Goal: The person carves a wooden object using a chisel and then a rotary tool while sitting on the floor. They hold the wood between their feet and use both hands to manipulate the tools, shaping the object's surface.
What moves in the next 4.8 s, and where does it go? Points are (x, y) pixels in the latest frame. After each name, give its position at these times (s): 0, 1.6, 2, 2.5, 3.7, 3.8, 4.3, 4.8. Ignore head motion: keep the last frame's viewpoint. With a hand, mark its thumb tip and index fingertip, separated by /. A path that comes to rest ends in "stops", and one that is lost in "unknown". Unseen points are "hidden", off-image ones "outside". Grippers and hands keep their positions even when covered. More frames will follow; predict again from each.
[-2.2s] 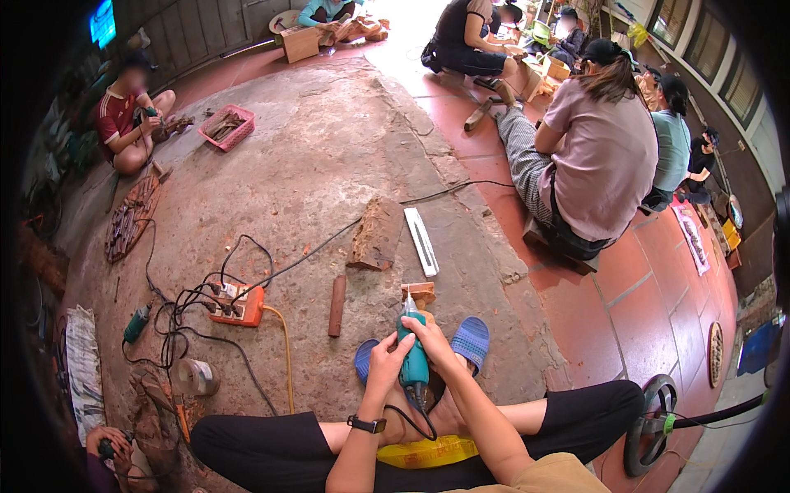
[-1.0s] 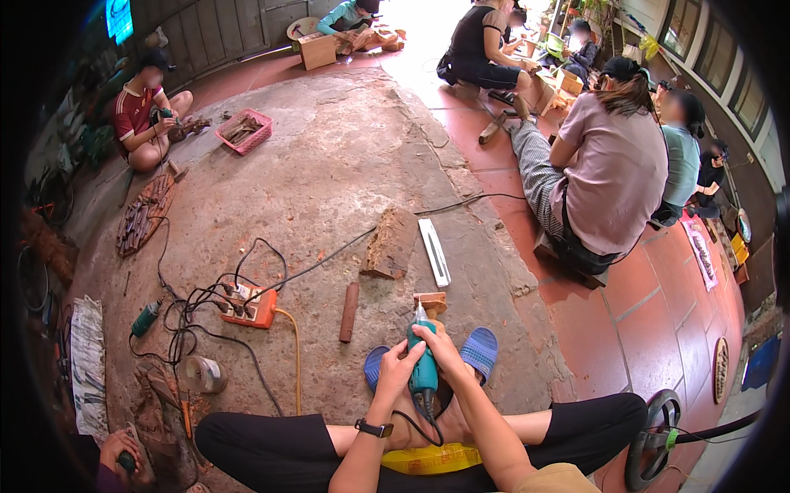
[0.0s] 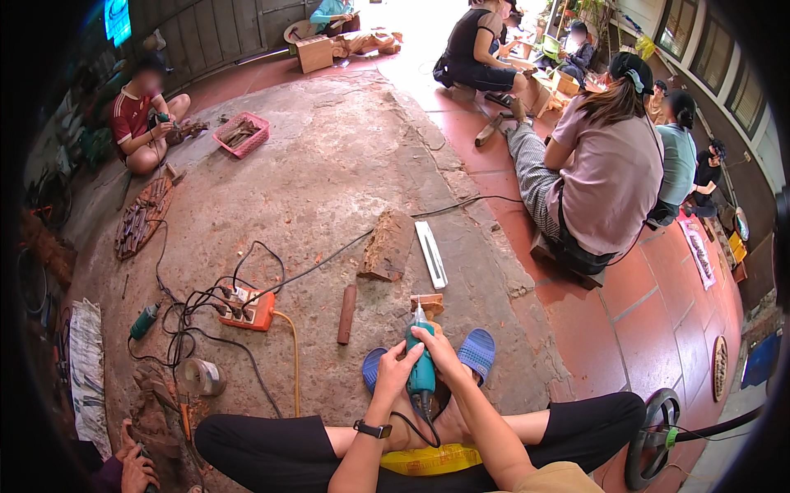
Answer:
teal corded rotary tool: (421, 360) (422, 360) (427, 359) (434, 350) stops
right hand: (416, 328)/(410, 337) (416, 326)/(411, 335) (422, 324)/(418, 330) (432, 317)/(427, 325) stops

